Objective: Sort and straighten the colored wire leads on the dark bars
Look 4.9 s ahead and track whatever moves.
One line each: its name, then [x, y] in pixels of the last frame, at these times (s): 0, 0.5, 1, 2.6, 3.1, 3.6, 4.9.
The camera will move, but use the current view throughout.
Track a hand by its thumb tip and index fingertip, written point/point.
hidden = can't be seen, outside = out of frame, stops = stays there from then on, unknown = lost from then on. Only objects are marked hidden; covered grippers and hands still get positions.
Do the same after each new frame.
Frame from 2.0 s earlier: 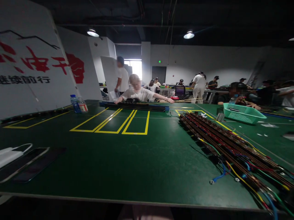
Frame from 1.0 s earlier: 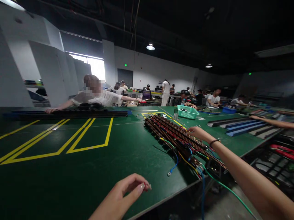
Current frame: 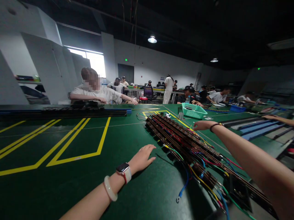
dark bar with colored wire leads and black end cap: hidden hidden hidden [180, 138] [181, 130] [164, 133] [175, 136]
left hand: [156, 158]/[157, 149] [162, 151]/[161, 139] [146, 177]/[152, 163] [133, 199]/[138, 195] [135, 202]/[137, 197] [133, 209]/[135, 203] [132, 216]/[139, 206]
right hand: [193, 130]/[195, 128] [183, 127]/[186, 126] [164, 128]/[168, 129] [164, 129]/[166, 127] [167, 120]/[170, 117] [154, 128]/[153, 118] [158, 140]/[151, 129]

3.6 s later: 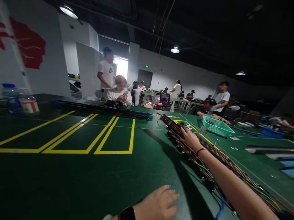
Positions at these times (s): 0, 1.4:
dark bar with colored wire leads and black end cap: [193, 145] [208, 152]
left hand: [174, 215]/[173, 210] outside/[180, 215]
right hand: [181, 138]/[181, 128] [187, 151]/[180, 139]

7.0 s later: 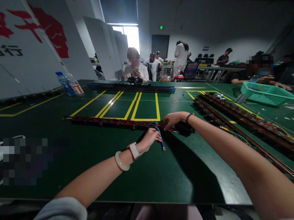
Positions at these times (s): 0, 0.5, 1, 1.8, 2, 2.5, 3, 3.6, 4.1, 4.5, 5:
dark bar with colored wire leads and black end cap: [118, 123] [118, 125] [113, 127] [115, 126] [115, 125] [115, 125] [113, 125] [116, 124] [119, 126] [120, 127] [118, 126]
left hand: [160, 134]/[160, 134] [161, 132]/[163, 132] [163, 131]/[166, 133] [160, 134]/[162, 136] [161, 133]/[163, 136] [161, 134]/[166, 135] [161, 134]/[162, 133] [161, 133]/[163, 135] [166, 139]/[162, 148] [163, 139]/[158, 147] [164, 144]/[160, 148]
right hand: [164, 131]/[165, 127] [163, 134]/[165, 133] [165, 135]/[164, 137] [163, 122]/[161, 123] [165, 125]/[162, 124] [165, 130]/[162, 131] [142, 123]/[143, 125] [168, 131]/[161, 126] [171, 131]/[163, 128] [162, 141]/[159, 122] [176, 129]/[170, 124]

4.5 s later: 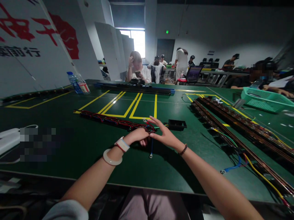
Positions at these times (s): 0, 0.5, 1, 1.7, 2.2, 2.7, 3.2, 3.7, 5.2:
dark bar with colored wire leads and black end cap: [117, 121] [116, 121] [117, 121] [117, 123] [119, 126] [122, 128] [122, 122] [119, 120] [116, 118]
left hand: [155, 135]/[150, 141] [156, 139]/[152, 143] [157, 136]/[157, 139] [159, 136]/[162, 138] [158, 138]/[160, 140] [159, 138]/[161, 140] [160, 133]/[162, 135] [160, 134]/[162, 134] [158, 133]/[160, 131]
right hand: [151, 134]/[150, 118] [167, 127]/[163, 122] [166, 139]/[162, 128] [160, 137]/[162, 140] [160, 141]/[162, 140] [164, 138]/[162, 137] [164, 133]/[161, 133] [161, 121]/[159, 122] [144, 121]/[145, 123]

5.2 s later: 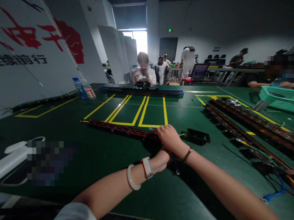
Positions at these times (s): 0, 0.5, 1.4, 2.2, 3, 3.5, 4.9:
dark bar with colored wire leads and black end cap: [126, 131] [130, 131] [132, 139] [129, 136] stops
right hand: [158, 134]/[159, 135] [180, 142]/[173, 135] [170, 149]/[166, 140] [186, 153]/[178, 137] [185, 154]/[183, 156] [187, 148]/[184, 147] [184, 162]/[177, 157]

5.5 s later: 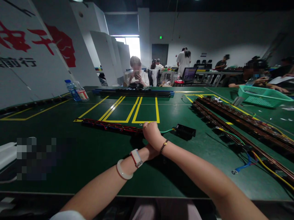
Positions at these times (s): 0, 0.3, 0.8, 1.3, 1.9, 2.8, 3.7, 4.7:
left hand: [162, 138]/[165, 138] [166, 140]/[168, 142] [163, 140]/[160, 148] [163, 139]/[159, 146] [163, 142]/[159, 148] [165, 140]/[168, 142] [169, 143]/[170, 142] [165, 142]/[168, 143]
right hand: [148, 128]/[147, 129] [157, 134]/[159, 128] [169, 136]/[162, 132] [166, 135]/[162, 128] [173, 129]/[172, 126] [173, 141]/[170, 138] [168, 143]/[170, 142] [163, 127]/[163, 128]

